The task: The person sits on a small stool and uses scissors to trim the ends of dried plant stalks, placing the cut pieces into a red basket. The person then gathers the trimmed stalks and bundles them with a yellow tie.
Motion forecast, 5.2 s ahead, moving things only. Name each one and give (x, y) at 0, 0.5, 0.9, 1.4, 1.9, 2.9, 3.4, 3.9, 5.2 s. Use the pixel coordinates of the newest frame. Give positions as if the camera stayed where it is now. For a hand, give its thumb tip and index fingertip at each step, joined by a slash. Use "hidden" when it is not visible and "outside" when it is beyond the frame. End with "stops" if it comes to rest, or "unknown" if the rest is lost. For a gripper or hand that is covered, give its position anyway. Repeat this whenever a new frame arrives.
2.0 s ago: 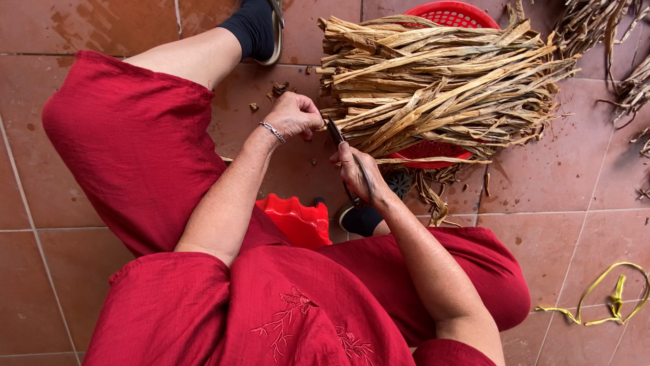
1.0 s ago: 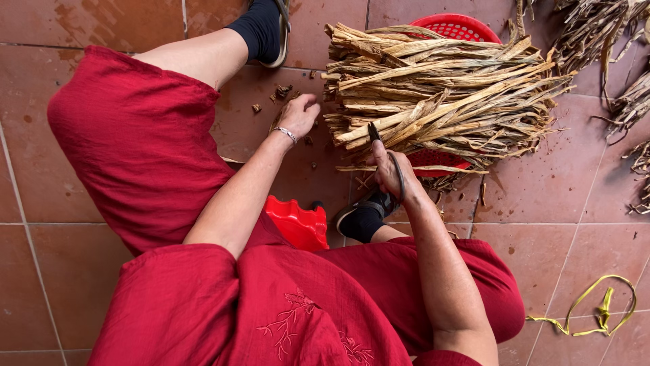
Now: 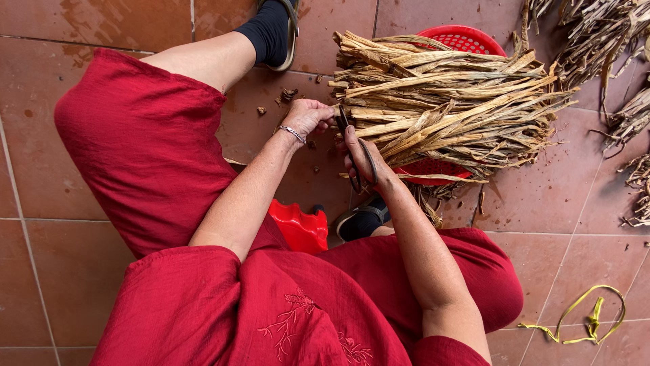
black metal scissors: (351, 145) (353, 151) (369, 151) (374, 151) (381, 138) (365, 143) (376, 139) (378, 145) (361, 141)
left hand: (333, 110)/(331, 114) (337, 101)/(334, 96) (345, 105)/(337, 108) (337, 102)/(336, 95) (350, 102)/(347, 89) (350, 103)/(349, 108) (311, 97)/(312, 87) (351, 98)/(347, 95) (350, 110)/(348, 112)
right hand: (351, 125)/(340, 152) (354, 132)/(342, 159) (370, 131)/(354, 155) (376, 133)/(358, 155) (387, 117)/(365, 137) (368, 126)/(352, 149) (389, 116)/(358, 138) (387, 123)/(361, 143) (365, 126)/(346, 148)

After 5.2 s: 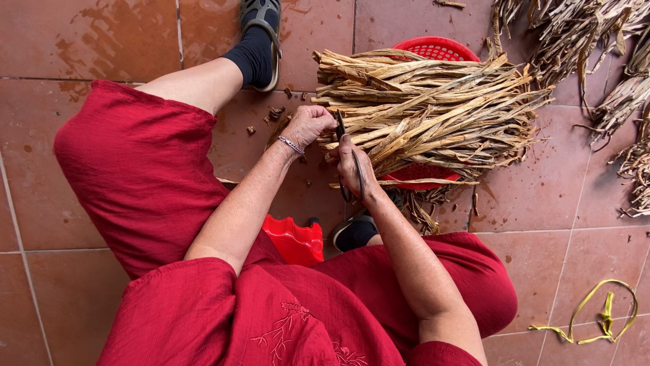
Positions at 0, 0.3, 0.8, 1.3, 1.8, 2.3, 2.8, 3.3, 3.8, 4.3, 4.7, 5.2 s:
black metal scissors: (346, 150) (345, 153) (346, 152) (387, 150) (397, 137) (393, 145) (367, 141) (357, 137) (353, 137) (362, 146) (360, 141) (362, 149)
left hand: (334, 122)/(332, 125) (333, 123)/(331, 126) (310, 119)/(306, 120) (321, 80)/(323, 57) (356, 137)/(363, 136) (331, 82)/(328, 74) (346, 101)/(344, 94) (340, 109)/(340, 105) (338, 114)/(339, 111) (295, 90)/(297, 86) (320, 93)/(317, 92) (307, 88)/(307, 83)
right hand: (348, 136)/(333, 159) (346, 138)/(334, 162) (351, 129)/(334, 157) (402, 127)/(369, 146) (410, 119)/(381, 135) (401, 125)/(380, 143) (381, 122)/(351, 143) (360, 120)/(345, 143) (352, 121)/(342, 142) (366, 122)/(350, 148) (362, 123)/(345, 144) (369, 124)/(346, 150)

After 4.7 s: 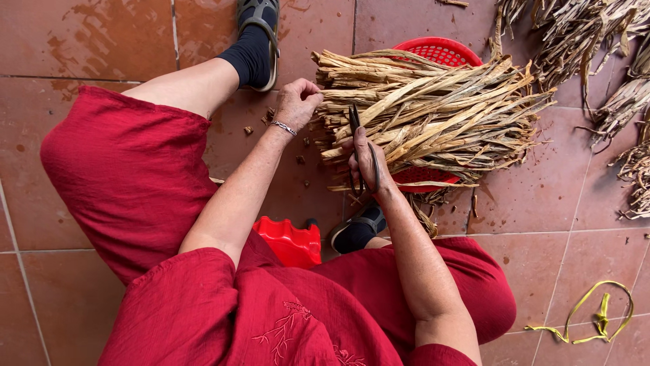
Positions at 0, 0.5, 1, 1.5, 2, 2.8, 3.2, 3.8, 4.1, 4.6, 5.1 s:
black metal scissors: (360, 146) (362, 154) (365, 165) (359, 154) (357, 151) (372, 164) (371, 164) (339, 167) (351, 174) (391, 178) (393, 182)
left hand: (320, 96)/(317, 95) (306, 91)/(307, 85) (333, 100)/(334, 99) (338, 109)/(339, 108) (338, 122)/(336, 121) (316, 114)/(317, 113) (314, 115)/(312, 110) (313, 121)/(310, 126) (312, 142)/(312, 130) (325, 133)/(321, 146) (317, 132)/(309, 132)
right hand: (362, 129)/(344, 148) (370, 130)/(346, 155) (373, 145)/(350, 166) (368, 136)/(343, 153) (363, 133)/(344, 157) (380, 144)/(359, 164) (379, 144)/(358, 166) (336, 148)/(327, 171) (346, 156)/(343, 185) (386, 163)/(381, 183) (386, 172)/(384, 189)

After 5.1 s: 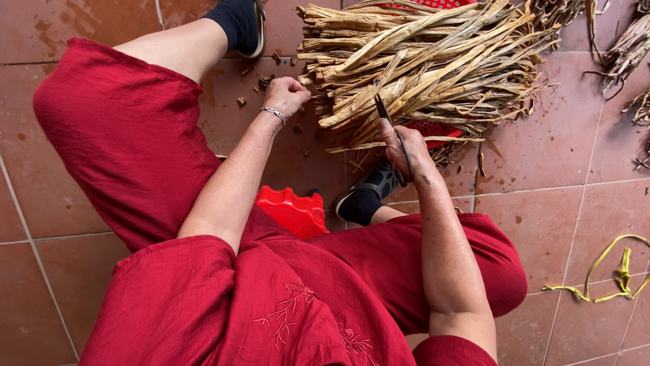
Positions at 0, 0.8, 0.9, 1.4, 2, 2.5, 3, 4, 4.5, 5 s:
black metal scissors: (390, 133) (342, 142) (341, 142) (333, 146) (329, 146) (329, 145) (364, 148) (431, 144) (468, 142) (453, 141)
bunch of golden dried stalks: (421, 65) (421, 65) (421, 65) (421, 65) (421, 65) (421, 65) (421, 65) (417, 77) (400, 78) (403, 83)
left hand: (310, 93)/(302, 94) (309, 104)/(301, 84) (310, 106)/(306, 97) (313, 111)/(307, 113) (311, 117)/(308, 120) (309, 119)/(307, 120) (301, 83)/(302, 77) (419, 113)/(454, 87) (361, 66)/(394, 32) (357, 112)/(374, 118)
right hand: (382, 121)/(382, 143) (340, 123)/(330, 148) (340, 121)/(327, 148) (329, 126)/(325, 157) (322, 130)/(322, 154) (321, 129)/(323, 151) (346, 137)/(363, 138) (443, 75)/(413, 44) (452, 138)/(475, 135) (441, 144)/(465, 138)

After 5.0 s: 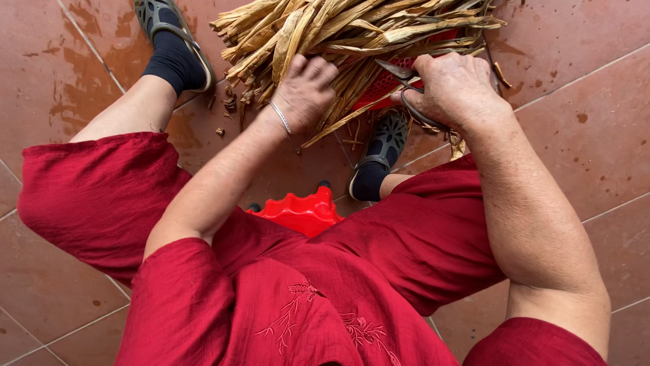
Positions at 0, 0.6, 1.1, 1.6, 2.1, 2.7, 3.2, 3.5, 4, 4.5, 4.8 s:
black metal scissors: (409, 86) (398, 79) (377, 105) (326, 158) (310, 154) (309, 151) (309, 151) (308, 152) (325, 135) (325, 138) (328, 141)
bunch of golden dried stalks: (350, 41) (351, 39) (357, 26) stops
left hand: (310, 99)/(330, 96) (289, 94)/(283, 102) (298, 96)/(301, 102) (283, 123)/(285, 122) (286, 128)/(273, 121) (286, 130)/(270, 125) (285, 133)/(271, 125) (284, 134)/(271, 125) (276, 150)/(274, 143) (292, 126)/(284, 118) (291, 124)/(292, 125)
right hand: (395, 98)/(425, 75) (390, 93)/(414, 71) (361, 114)/(379, 98) (320, 152)/(317, 164) (303, 150)/(305, 160) (301, 150)/(310, 159) (299, 148)/(306, 158) (299, 150)/(307, 160) (313, 127)/(320, 149) (307, 135)/(327, 144) (313, 137)/(334, 152)

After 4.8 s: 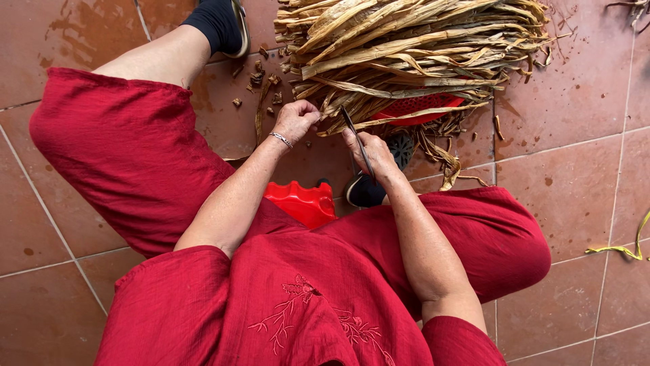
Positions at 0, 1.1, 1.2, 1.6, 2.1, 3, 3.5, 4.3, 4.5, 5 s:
black metal scissors: (355, 138) (352, 138) (352, 137) (352, 142) (347, 139) (342, 137) (354, 132) (348, 131) stops
left hand: (318, 114)/(318, 115) (321, 109)/(321, 94) (325, 108)/(322, 97) (326, 116)/(325, 109) (326, 115)/(326, 118) (321, 118)/(320, 118) (302, 110)/(302, 95) (314, 101)/(306, 99) (318, 99)/(311, 95) (321, 96)/(317, 106)
right hand: (345, 130)/(355, 150) (340, 134)/(352, 140) (340, 132)/(352, 142) (349, 131)/(343, 149) (343, 128)/(339, 145) (338, 128)/(335, 150) (344, 118)/(345, 142) (338, 119)/(344, 146) stops

